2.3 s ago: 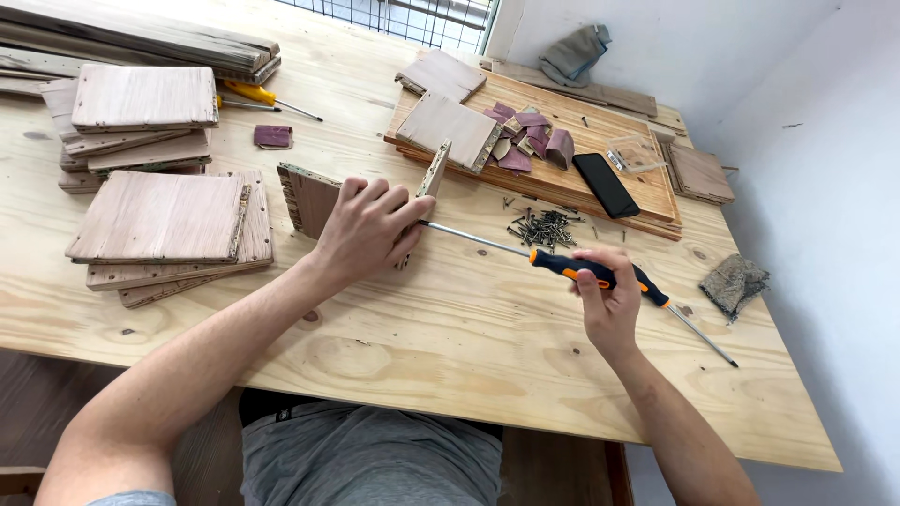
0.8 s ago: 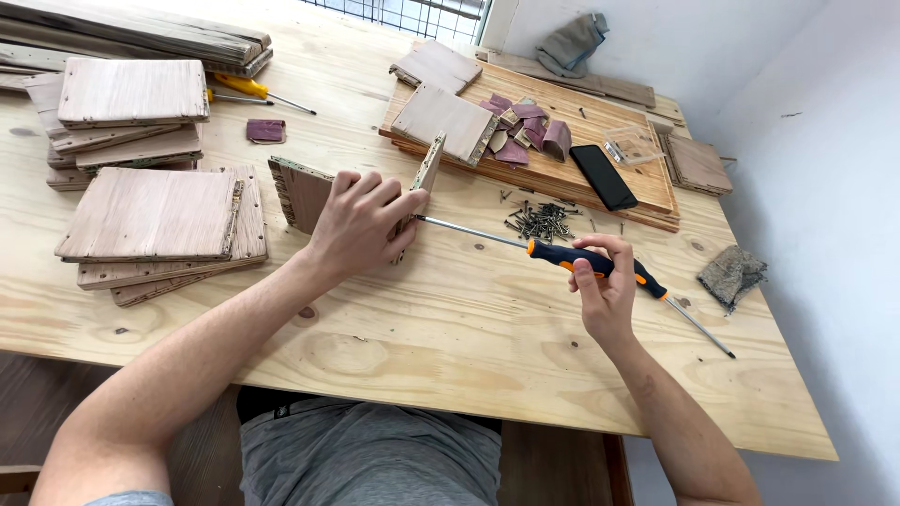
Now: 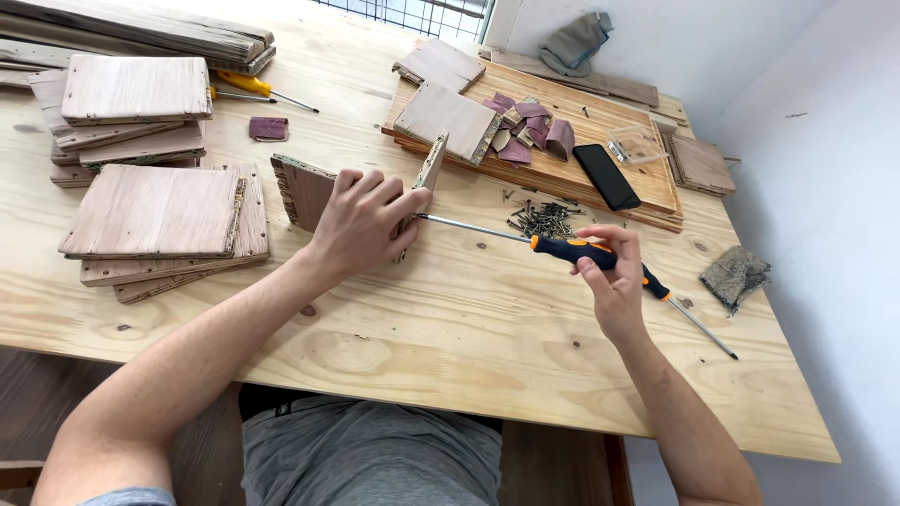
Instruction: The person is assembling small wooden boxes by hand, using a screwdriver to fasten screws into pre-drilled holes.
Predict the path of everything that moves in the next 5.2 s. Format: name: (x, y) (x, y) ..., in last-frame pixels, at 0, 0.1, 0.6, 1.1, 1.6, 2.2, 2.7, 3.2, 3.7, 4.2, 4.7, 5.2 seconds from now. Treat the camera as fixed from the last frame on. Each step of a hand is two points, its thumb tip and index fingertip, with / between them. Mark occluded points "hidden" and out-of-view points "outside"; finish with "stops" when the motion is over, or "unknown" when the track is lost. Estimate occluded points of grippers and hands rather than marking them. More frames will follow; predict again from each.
black and orange screwdriver: (536, 243) (534, 246) (536, 245) (534, 246) (534, 244) (516, 261) (483, 296) (514, 268) stops
left hand: (415, 220)/(421, 199) (418, 221)/(421, 200) (414, 220)/(420, 199) (416, 220)/(419, 198) (416, 221)/(418, 200) (417, 213)/(418, 218) (475, 243)/(497, 218) (398, 232)/(384, 186) (407, 242)/(385, 194) (404, 240)/(382, 194) (397, 246)/(394, 188) (398, 243)/(395, 189)
right hand: (582, 256)/(597, 233) (590, 252)/(588, 237) (584, 261)/(600, 240) (590, 250)/(589, 238) (563, 261)/(590, 226) (555, 264)/(556, 249) (513, 318)/(510, 296) (545, 279)/(538, 261) (544, 276)/(538, 260) (534, 279)/(531, 265) (541, 272)/(533, 263) (539, 271)/(530, 264)

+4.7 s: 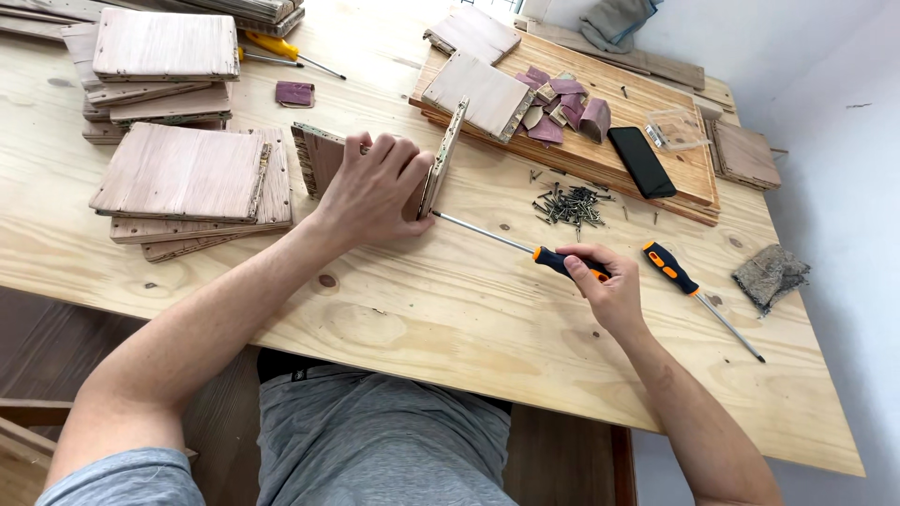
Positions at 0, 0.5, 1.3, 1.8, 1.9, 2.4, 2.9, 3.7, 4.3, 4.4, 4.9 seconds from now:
left hand: (422, 221)/(422, 160) (422, 218)/(423, 162) (423, 216)/(421, 163) (425, 215)/(422, 162) (424, 216)/(421, 163) (424, 215)/(421, 163) (423, 215)/(422, 162) (431, 191)/(421, 167) stops
right hand: (568, 257)/(561, 247) (567, 255)/(557, 248) (560, 258)/(550, 252) (559, 258)/(548, 251) (558, 258)/(543, 254) (558, 256)/(565, 234) (590, 240)/(580, 219) (578, 248)/(597, 208) (575, 252)/(599, 217) (589, 243)/(590, 222) (592, 241)/(588, 225)

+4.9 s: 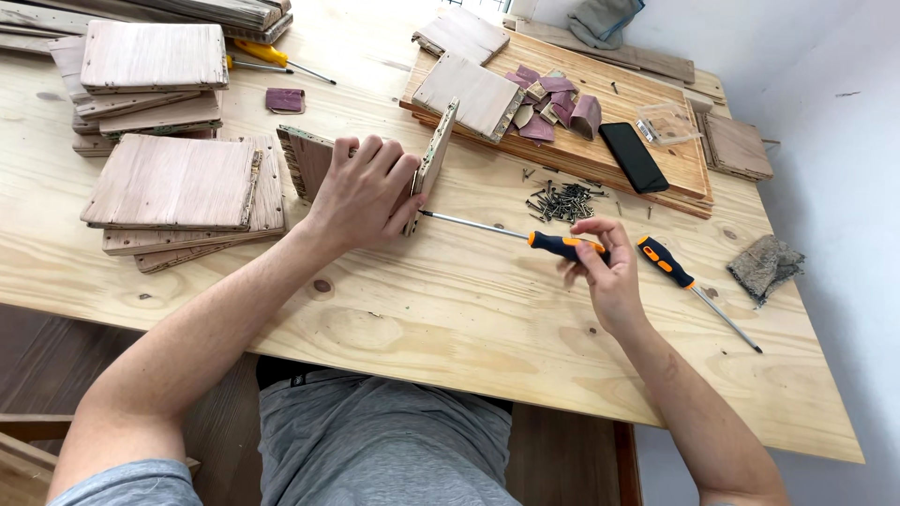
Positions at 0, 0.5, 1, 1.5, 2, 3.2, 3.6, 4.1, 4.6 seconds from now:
black and orange screwdriver: (532, 239) (530, 244) (528, 247) (529, 244) (527, 263) (498, 278) (507, 262) stops
left hand: (421, 198)/(409, 170) (420, 202)/(423, 187) (416, 214)/(412, 207) (419, 212)/(411, 206) (423, 213)/(417, 207) (470, 174)/(463, 143) (418, 199)/(389, 167) (419, 192)/(390, 171) (423, 191)/(391, 170)
right hand: (584, 239)/(580, 224) (570, 258)/(579, 229) (573, 243)/(574, 235) (572, 240)/(576, 232) (567, 261)/(575, 257) (515, 290)/(512, 275) (525, 275)/(521, 261) (532, 268)/(522, 265) (524, 273)/(524, 255)

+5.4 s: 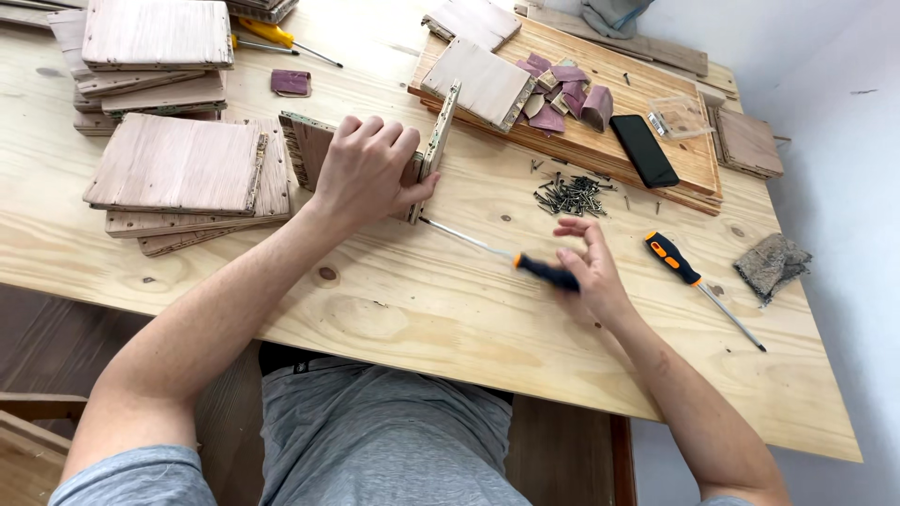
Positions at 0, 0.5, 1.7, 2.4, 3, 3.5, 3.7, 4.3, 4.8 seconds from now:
black and orange screwdriver: (516, 260) (525, 262) (519, 259) (517, 258) (517, 255) (521, 241) stops
right hand: (559, 262)/(564, 221) (530, 286)/(528, 265) (526, 278)/(523, 254) (527, 272)/(522, 254) (546, 267)/(537, 247) (552, 250)/(571, 223) (567, 246)/(584, 219) (562, 253)/(581, 223) (580, 234)/(575, 227)

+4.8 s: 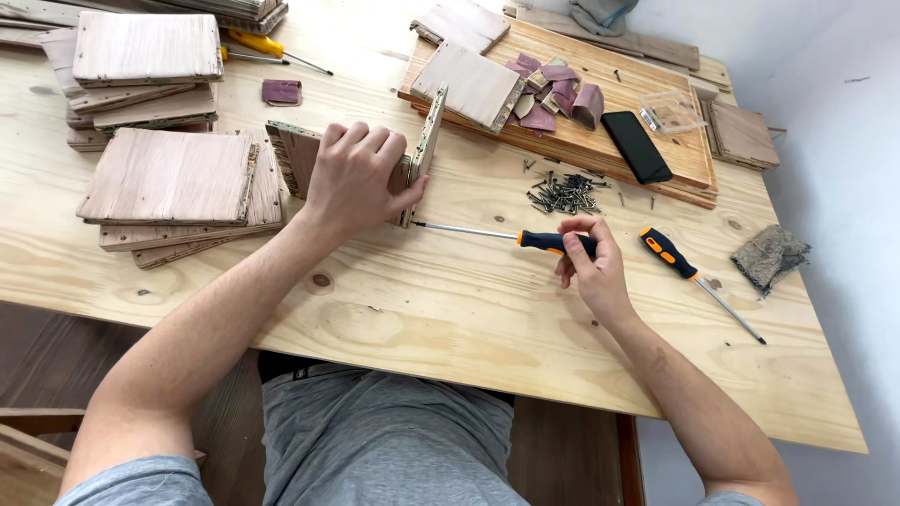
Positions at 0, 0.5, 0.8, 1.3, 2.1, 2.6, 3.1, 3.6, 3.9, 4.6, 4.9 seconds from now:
black and orange screwdriver: (519, 238) (520, 237) (520, 236) (520, 237) (520, 238) (506, 265) (472, 314) (472, 314) (413, 340) (483, 257) (502, 260)
right hand: (573, 233)/(568, 226) (562, 249)/(570, 222) (565, 249)/(569, 224) (567, 245)/(571, 223) (567, 236)/(563, 229) (538, 284)/(530, 254) (419, 225)/(418, 220) (502, 223)/(510, 222) (436, 382)/(459, 381) (516, 289)/(506, 257) (522, 272)/(513, 251)

